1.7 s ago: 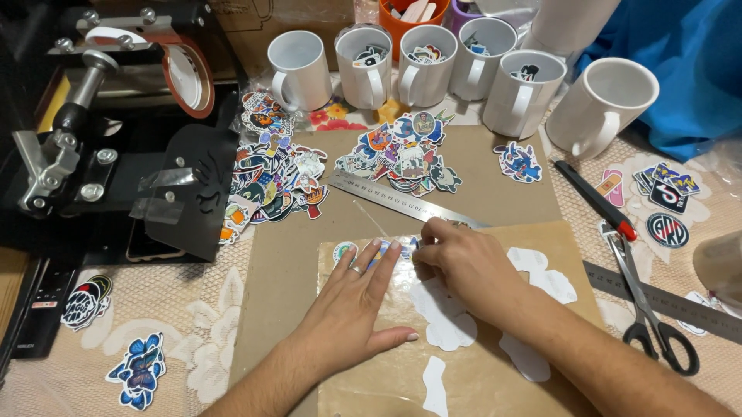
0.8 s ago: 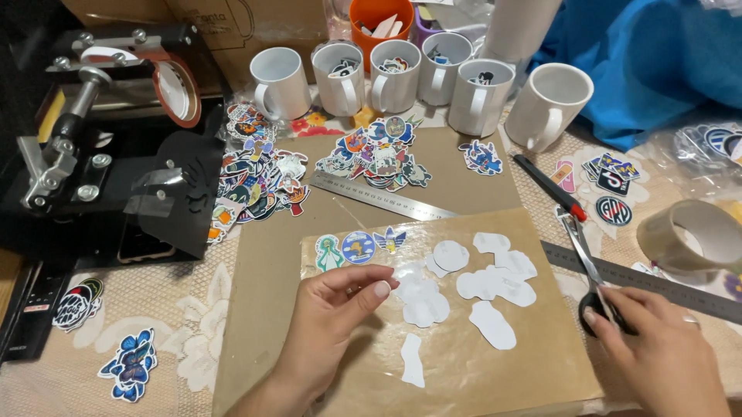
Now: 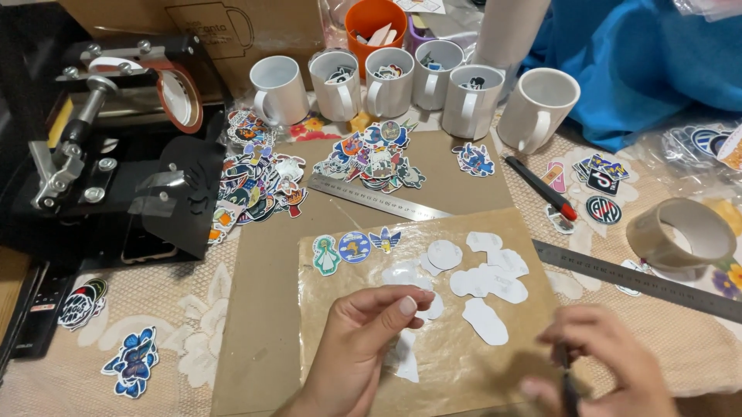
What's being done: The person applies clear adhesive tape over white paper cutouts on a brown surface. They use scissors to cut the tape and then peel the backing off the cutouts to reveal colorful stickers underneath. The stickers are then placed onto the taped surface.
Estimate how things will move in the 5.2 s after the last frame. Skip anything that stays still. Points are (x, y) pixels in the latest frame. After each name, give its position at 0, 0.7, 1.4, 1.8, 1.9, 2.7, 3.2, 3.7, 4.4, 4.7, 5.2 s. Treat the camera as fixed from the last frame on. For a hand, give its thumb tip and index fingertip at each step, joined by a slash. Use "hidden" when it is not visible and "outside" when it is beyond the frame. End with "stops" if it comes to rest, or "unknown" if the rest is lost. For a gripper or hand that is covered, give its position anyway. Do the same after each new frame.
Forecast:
black-handled scissors: (566, 376) (472, 366) (460, 375) (477, 374) (481, 374) (577, 269) (566, 262) stops
green figure sticker with white back: (429, 305) (429, 305) (429, 305) (429, 305) (429, 305) (429, 305) (429, 305) (415, 306) (420, 316) (412, 343) (404, 342)
left hand: (413, 303)/(423, 293) (427, 312)/(439, 303) (406, 308)/(407, 254) (416, 325)/(409, 259) (401, 309)/(385, 248) (368, 298)/(368, 250) (357, 301)/(357, 248) (363, 313)/(362, 248) (375, 330)/(385, 311) (380, 338)/(390, 331) (375, 358)/(369, 350)
right hand: (525, 383)/(537, 344) (444, 403)/(463, 387) outside unknown

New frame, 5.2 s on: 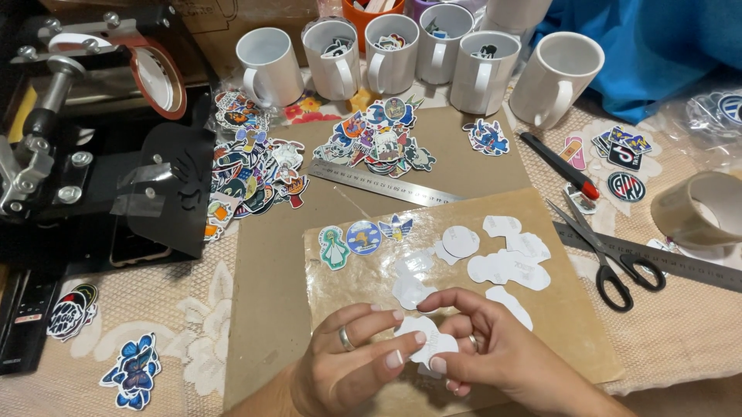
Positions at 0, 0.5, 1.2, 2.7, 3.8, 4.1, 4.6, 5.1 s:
green figure sticker with white back: (427, 342) (421, 319) (445, 209) (432, 229) stops
left hand: (400, 363)/(395, 357) (413, 331)/(365, 239) (420, 339)/(386, 248) (430, 301)/(410, 210) (440, 290)/(426, 210) (395, 253)/(438, 240) (419, 318)/(468, 292) (436, 321)/(440, 278)
right hand: (432, 365)/(421, 314) (431, 328)/(423, 315) (455, 202)/(446, 191) (441, 216)/(443, 194) (475, 269)/(469, 261) (479, 266)/(482, 257) (492, 307)/(481, 293) (510, 299)/(503, 289)

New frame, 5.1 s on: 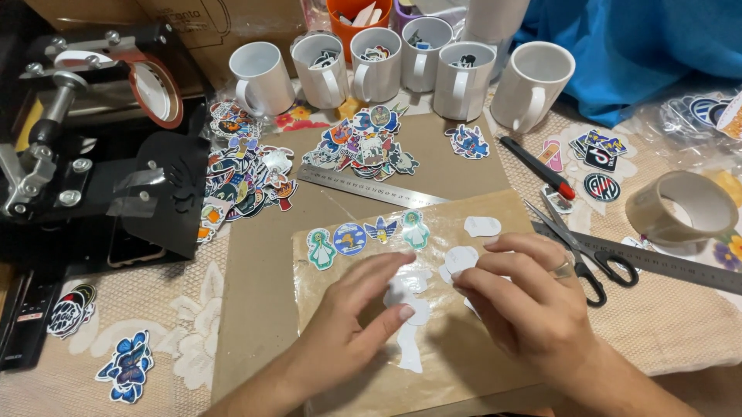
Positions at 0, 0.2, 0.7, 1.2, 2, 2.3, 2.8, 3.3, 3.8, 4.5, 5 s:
green figure sticker with white back: (413, 308) (413, 308) (406, 302) (404, 312) (399, 328) (372, 338) (322, 342) (313, 299) (310, 298) (310, 288) (315, 294)
left hand: (406, 309)/(411, 270) (395, 315)/(399, 287) (396, 314)/(394, 266) (365, 292)/(370, 260) (398, 326)/(395, 324) (364, 338)/(363, 339) (301, 327)/(301, 324) (318, 278)/(311, 280) (318, 272)/(311, 275) (318, 346)/(318, 293) (328, 353)/(320, 298)
right hand: (469, 285)/(465, 277) (457, 314)/(447, 291) (398, 339)/(402, 308) (417, 339)/(411, 310) (421, 339)/(410, 329) (411, 352)/(399, 317) (341, 353)/(354, 350) (338, 344)/(342, 339) (323, 323)/(310, 303) (316, 331)/(308, 302) (380, 329)/(377, 307)

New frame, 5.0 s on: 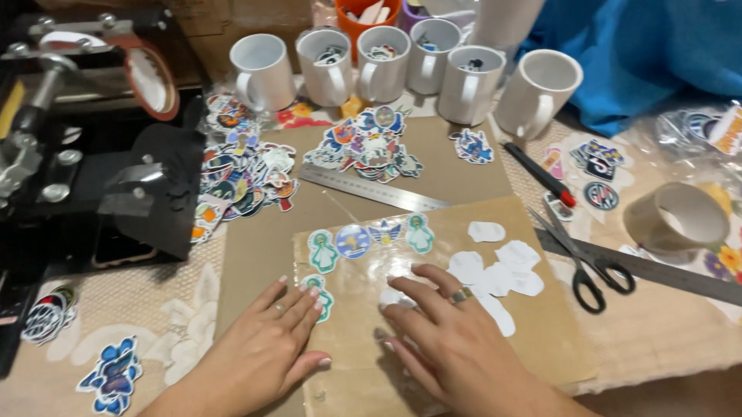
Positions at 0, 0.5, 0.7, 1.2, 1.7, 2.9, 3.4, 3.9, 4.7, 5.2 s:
green figure sticker with white back: (317, 298) (308, 274) stops
strip of clear tape: (139, 174) (139, 174) (139, 174) (139, 174) (139, 174) (209, 263) (430, 367) (494, 392) (495, 385) (499, 398)
left hand: (331, 358)/(322, 302) (309, 339)/(311, 283) (300, 324)/(301, 268) (244, 326)/(248, 319) (186, 332)/(183, 323) (187, 348)/(182, 345) (369, 405)/outside outside (460, 386)/(425, 282) (462, 389)/(438, 335)
right hand: (392, 337)/(388, 314) (705, 272)/(708, 256) (713, 255)/(716, 233) (650, 248)/(652, 239) (194, 221)/(203, 225) (214, 268)/(225, 270) (459, 363)/(459, 357) (511, 363)/(509, 359) (512, 405)/(521, 374) outside/(526, 415)

